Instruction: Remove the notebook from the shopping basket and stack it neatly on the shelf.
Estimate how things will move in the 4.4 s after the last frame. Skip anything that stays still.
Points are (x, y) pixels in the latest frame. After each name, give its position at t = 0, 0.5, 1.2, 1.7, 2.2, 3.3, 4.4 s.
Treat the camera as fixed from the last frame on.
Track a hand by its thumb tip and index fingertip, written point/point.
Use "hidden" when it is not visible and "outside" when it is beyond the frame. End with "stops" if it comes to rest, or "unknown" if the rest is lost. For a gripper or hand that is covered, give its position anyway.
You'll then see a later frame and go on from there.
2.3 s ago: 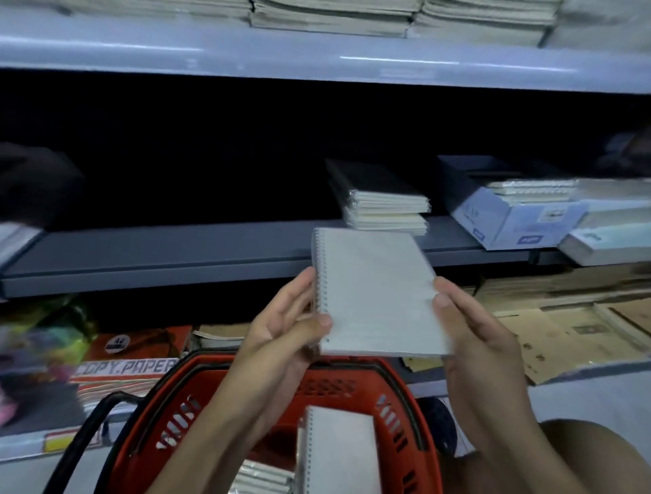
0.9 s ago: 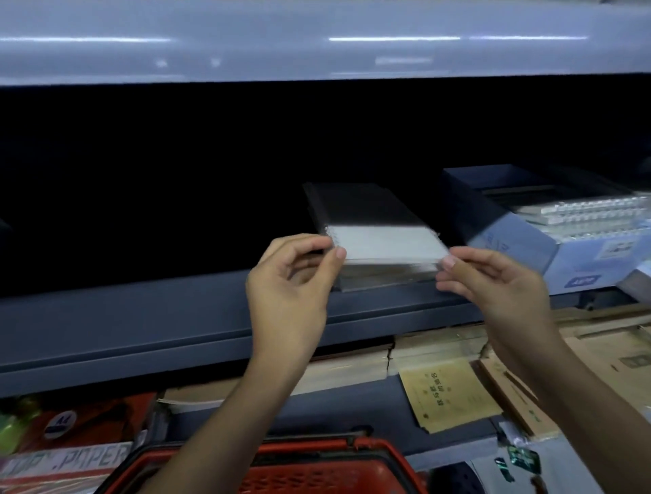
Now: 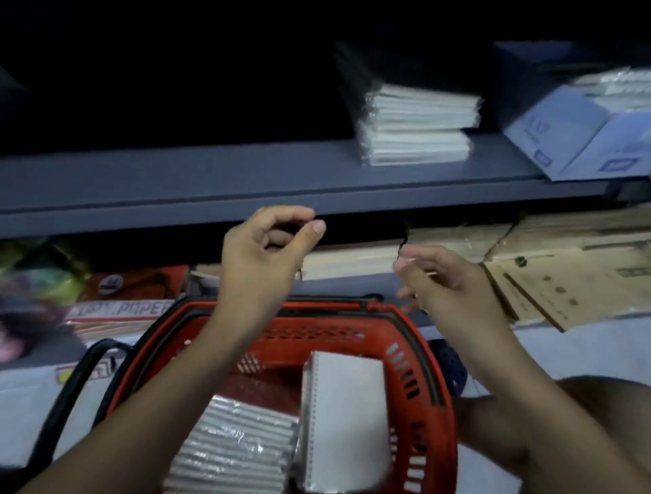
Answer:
white spiral notebook: (348, 420) (344, 439) (341, 420) (362, 354) (421, 251) (413, 83) (431, 79)
left hand: (317, 225)/(314, 218) (305, 423)/(306, 403) (298, 425)/(304, 381) (283, 360)/(286, 296) (352, 342)/(322, 228) (404, 81)/(386, 65) (425, 149)/(388, 117)
right hand: (397, 262)/(395, 254) (351, 393)/(366, 388) (368, 429)/(366, 422) (443, 397)/(429, 338) (510, 305)/(523, 263) (486, 101)/(487, 99) (450, 156)/(482, 121)

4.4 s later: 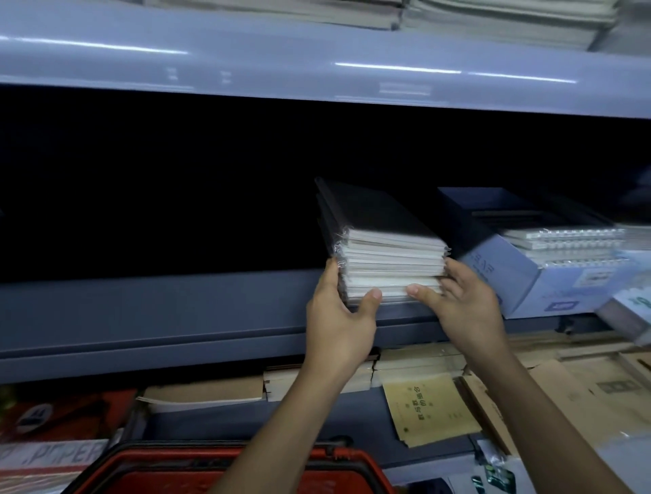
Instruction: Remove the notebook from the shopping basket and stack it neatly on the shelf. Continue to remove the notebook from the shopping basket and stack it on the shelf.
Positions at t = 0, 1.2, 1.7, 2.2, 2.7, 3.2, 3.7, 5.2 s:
plastic-wrapped spiral notebook: hidden outside outside outside outside (230, 407) (228, 368) (239, 261)
left hand: (381, 289)/(347, 253) outside outside outside outside outside/(92, 450) (69, 438)/(95, 393) outside/(170, 459)
right hand: (407, 290)/(434, 256) outside outside outside outside outside/(260, 476) (241, 482)/(281, 429) (277, 475)/(284, 461)

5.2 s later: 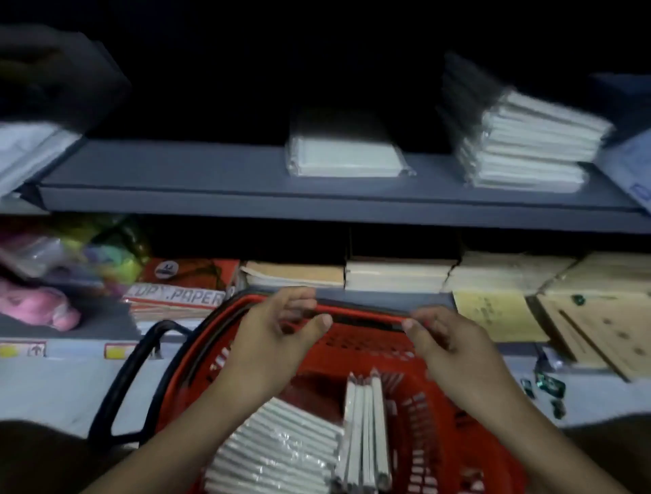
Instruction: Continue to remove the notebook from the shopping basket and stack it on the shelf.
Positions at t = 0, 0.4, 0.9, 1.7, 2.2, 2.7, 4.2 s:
plastic-wrapped spiral notebook: (379, 430) (379, 430) (395, 438) (429, 431) (347, 277) (341, 267) (345, 142)
left hand: (325, 321)/(317, 295) (356, 401)/(349, 386) (352, 405)/(352, 391) (360, 438)/(359, 421) (245, 309)/(243, 293) (241, 284)/(235, 227) (304, 154)/(286, 130)
right hand: (405, 321)/(404, 316) (372, 404)/(378, 403) (394, 418)/(399, 374) (479, 385)/(475, 360) (430, 332)/(444, 291) (414, 342)/(411, 308) (383, 159)/(403, 157)

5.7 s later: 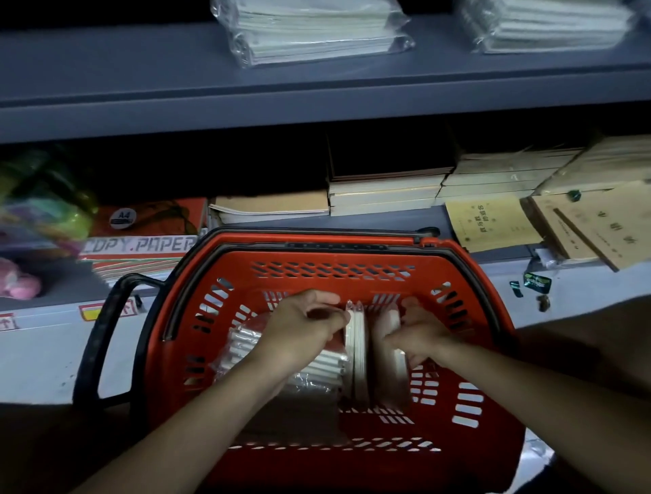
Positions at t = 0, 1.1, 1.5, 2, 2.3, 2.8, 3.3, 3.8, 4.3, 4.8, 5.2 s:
plastic-wrapped spiral notebook: (390, 354) (464, 385) (332, 366) (290, 108) outside outside outside outside stops
wrapped spiral notebook marked 10: (360, 354) (360, 354) (360, 354) (360, 354) (360, 354) (360, 354) (360, 354) (360, 354) (360, 354) (376, 358) (398, 367)
left hand: (348, 315)/(344, 301) (333, 386)/(333, 365) (212, 402)/(249, 268) (170, 212)/(179, 137) (199, 30)/(206, 17) outside outside outside (323, 293)/(313, 283) (329, 313)/(332, 301) (346, 318)/(350, 311)
right hand: (387, 344)/(395, 308) (542, 401)/(503, 346) (480, 378)/(460, 246) (459, 259)/(460, 173) (465, 94)/(461, 43) outside outside outside (374, 310)/(375, 309) (371, 329)/(368, 307) (417, 334)/(409, 314)

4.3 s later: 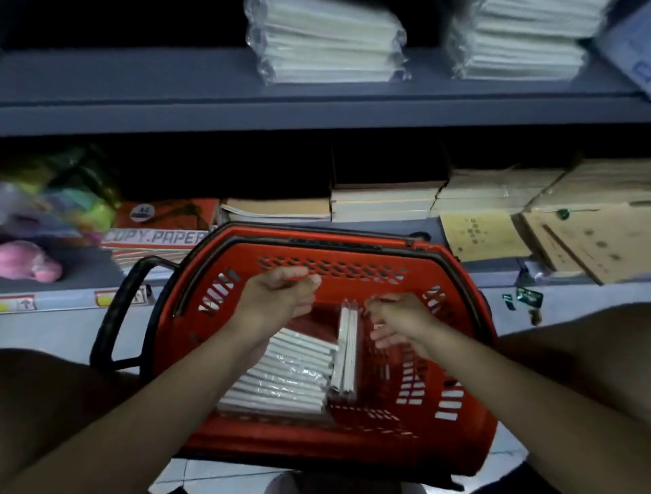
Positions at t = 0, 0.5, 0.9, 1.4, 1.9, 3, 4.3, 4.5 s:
wrapped spiral notebook marked 10: (352, 349) (361, 339) (382, 352) (413, 365) (372, 250) (354, 32) outside outside
left hand: (317, 278)/(309, 272) (322, 302)/(326, 291) (337, 306)/(341, 301) (322, 351)/(325, 346) (272, 291)/(274, 242) (267, 91)/outside outside outside
right hand: (363, 302)/(366, 304) (361, 323)/(360, 304) (404, 331)/(398, 312) (476, 320)/(473, 304) (503, 260)/(524, 228) (433, 132)/(475, 35) (400, 3)/(417, 7) (405, 11)/outside

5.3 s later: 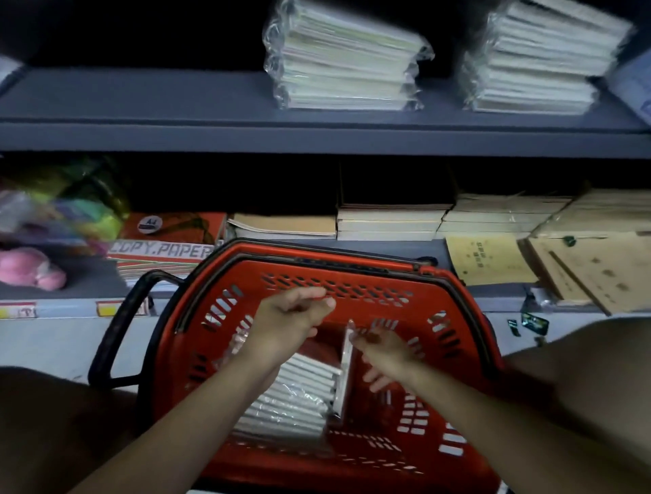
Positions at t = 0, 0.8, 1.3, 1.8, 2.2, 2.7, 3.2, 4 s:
plastic-wrapped spiral notebook: (345, 369) (391, 366) (425, 326) (335, 147) (330, 146) outside outside outside
left hand: (333, 302)/(329, 292) (312, 315)/(324, 312) (317, 302)/(304, 311) (270, 251)/(253, 140) (252, 233)/(252, 181) outside outside (318, 46)/(300, 11)
right hand: (347, 329)/(357, 340) (436, 342)/(434, 345) (513, 341)/(476, 326) (405, 257)/(412, 238) (414, 264)/(420, 191) (440, 61)/(431, 27) (415, 26)/(421, 15) (437, 43)/(456, 17)

